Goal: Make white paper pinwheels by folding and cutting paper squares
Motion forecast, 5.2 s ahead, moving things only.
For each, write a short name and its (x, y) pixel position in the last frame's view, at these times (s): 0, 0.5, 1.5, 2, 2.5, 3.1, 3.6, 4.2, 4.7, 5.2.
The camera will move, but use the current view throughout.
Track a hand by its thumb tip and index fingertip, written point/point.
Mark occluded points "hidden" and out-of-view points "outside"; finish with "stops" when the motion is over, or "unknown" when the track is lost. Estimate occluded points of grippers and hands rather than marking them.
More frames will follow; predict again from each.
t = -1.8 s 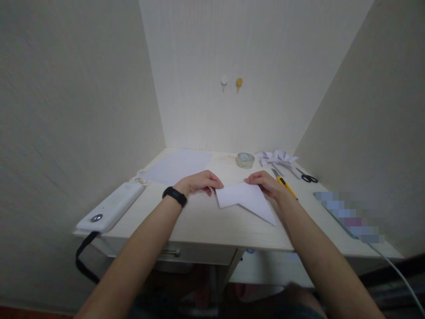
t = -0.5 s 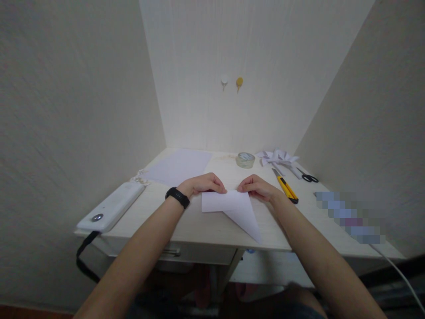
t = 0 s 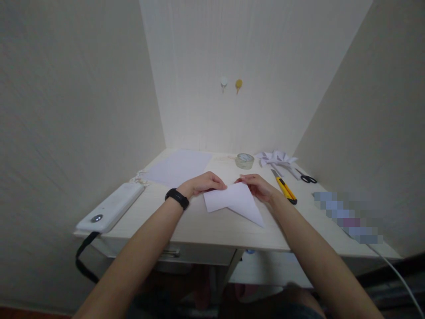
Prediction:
folded white paper: (236, 198) (246, 194) (235, 205) (232, 206) (233, 195) (235, 194) (240, 191) (249, 186) (236, 197) (233, 179)
left hand: (227, 190)/(225, 193) (223, 190)/(222, 192) (229, 194)/(224, 197) (226, 194)/(223, 197) (226, 186)/(222, 190) (226, 186)/(221, 189) (225, 186)/(223, 189) (218, 173)/(219, 177) (227, 189)/(221, 193) (223, 176)/(222, 179)
right hand: (240, 180)/(238, 183) (245, 180)/(249, 182) (235, 192)/(234, 192) (242, 192)/(241, 192) (240, 174)/(241, 182) (239, 181)/(240, 181) (241, 179)/(244, 180) (251, 173)/(252, 174) (238, 184)/(238, 182) (252, 166)/(249, 173)

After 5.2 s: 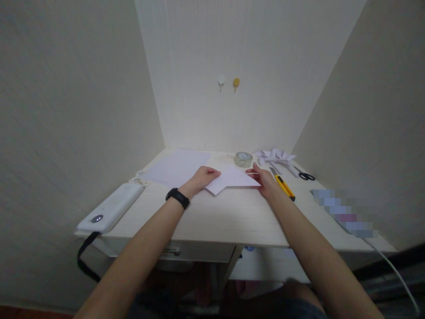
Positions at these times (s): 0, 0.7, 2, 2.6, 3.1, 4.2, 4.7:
folded white paper: (232, 177) (232, 164) (230, 180) (227, 177) (230, 181) (229, 199) (228, 203)
left hand: (222, 175)/(221, 178) (223, 174)/(221, 174) (222, 170)/(221, 173) (219, 173)/(217, 174) (224, 180)/(219, 177) (224, 206)/(222, 187) (219, 204)/(222, 193)
right hand: (250, 164)/(248, 171) (246, 166)/(248, 167) (233, 180)/(234, 177) (236, 179)/(237, 177) (238, 179)/(238, 177) (237, 196)/(234, 188) (236, 206)/(232, 195)

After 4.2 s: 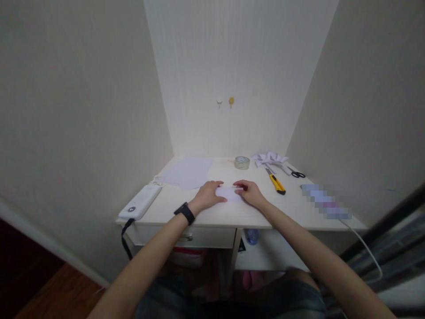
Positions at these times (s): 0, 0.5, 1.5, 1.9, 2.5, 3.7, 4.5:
folded white paper: (229, 194) (228, 197) (227, 202) (232, 205) (235, 208) (235, 208) (232, 208)
yellow utility knife: (276, 182) (276, 182) (276, 182) (276, 182) (276, 182) (273, 179) (259, 204)
left hand: (225, 200)/(223, 185) (221, 198)/(224, 189) (223, 214)/(223, 206) (231, 216)/(231, 205) (230, 216)/(230, 208) (235, 210)/(235, 200) (227, 203)/(228, 203)
right hand: (236, 191)/(233, 185) (235, 199)/(231, 190) (237, 210)/(232, 204) (223, 193)/(220, 188) (221, 185)/(221, 181) (268, 177)/(276, 178) (268, 206)/(261, 202)

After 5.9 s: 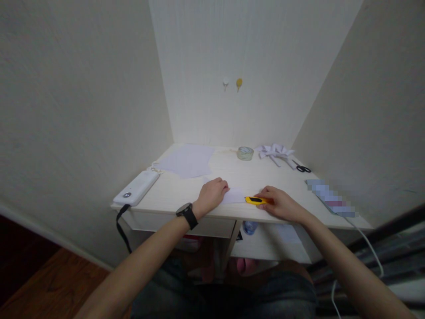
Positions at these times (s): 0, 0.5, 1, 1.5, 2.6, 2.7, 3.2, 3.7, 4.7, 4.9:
yellow utility knife: (253, 200) (253, 203) (252, 202) (250, 201) (252, 201) (252, 200) (252, 200) (251, 199) (264, 197) (269, 192)
left hand: (228, 188)/(226, 190) (228, 190)/(229, 188) (232, 205)/(235, 194) (237, 207)/(244, 197) (228, 198)/(231, 188) stops
right hand: (258, 205)/(252, 198) (258, 206)/(251, 198) (256, 204)/(250, 199) (255, 204)/(250, 199) (254, 204)/(249, 200) (255, 204)/(248, 199) (251, 203)/(246, 199) (251, 201)/(245, 199) (263, 198)/(258, 197) (270, 195)/(264, 193)

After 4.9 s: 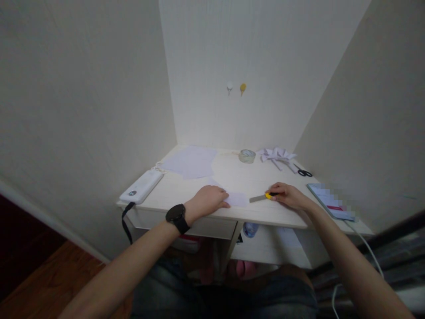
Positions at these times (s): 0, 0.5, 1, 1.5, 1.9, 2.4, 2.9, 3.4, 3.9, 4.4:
folded white paper: (231, 198) (230, 191) (235, 178) (238, 183) (237, 191) (239, 185) (239, 187) (236, 187) (235, 188) (235, 190)
yellow utility knife: (271, 195) (271, 189) (284, 195) (284, 195) (284, 195) (273, 189) (265, 192) (257, 197) stops
left hand: (229, 206)/(224, 201) (223, 198)/(222, 202) (227, 183)/(222, 182) (217, 179)/(216, 182) (229, 194)/(226, 179) (227, 190)/(225, 190) (227, 189)/(224, 189) (226, 187)/(223, 190) (225, 187)/(222, 189) (241, 204)/(245, 193)
right hand: (271, 197)/(266, 196) (270, 191)/(267, 187) (244, 191)/(243, 192) (246, 187)/(251, 189) (242, 191)/(243, 188) (266, 189)/(266, 183) (264, 196)/(260, 191) (258, 200)/(253, 195) stops

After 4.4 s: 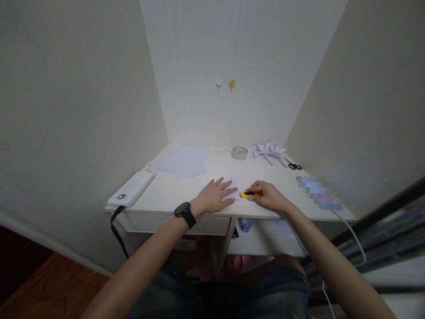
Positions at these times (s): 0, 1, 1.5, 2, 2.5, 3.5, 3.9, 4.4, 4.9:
folded white paper: (228, 187) (228, 186) (228, 187) (228, 187) (229, 188) (229, 189) (226, 189) (224, 189) (218, 179)
yellow utility knife: (247, 194) (247, 194) (247, 195) (245, 195) (246, 195) (249, 195) (261, 193) (267, 185) (267, 171)
left hand: (234, 200)/(238, 189) (234, 197)/(236, 187) (222, 189)/(227, 180) (222, 191)/(227, 183) (222, 192)/(226, 183) (223, 191)/(226, 183) (221, 187)/(221, 178) (225, 198)/(218, 181) (214, 176)/(211, 175)
right hand: (248, 197)/(244, 192) (244, 197)/(241, 194) (245, 197)/(240, 195) (245, 198)/(240, 195) (244, 198)/(240, 195) (250, 198)/(244, 196) (261, 197)/(256, 194) (265, 188)/(265, 187) (260, 168)/(267, 171)

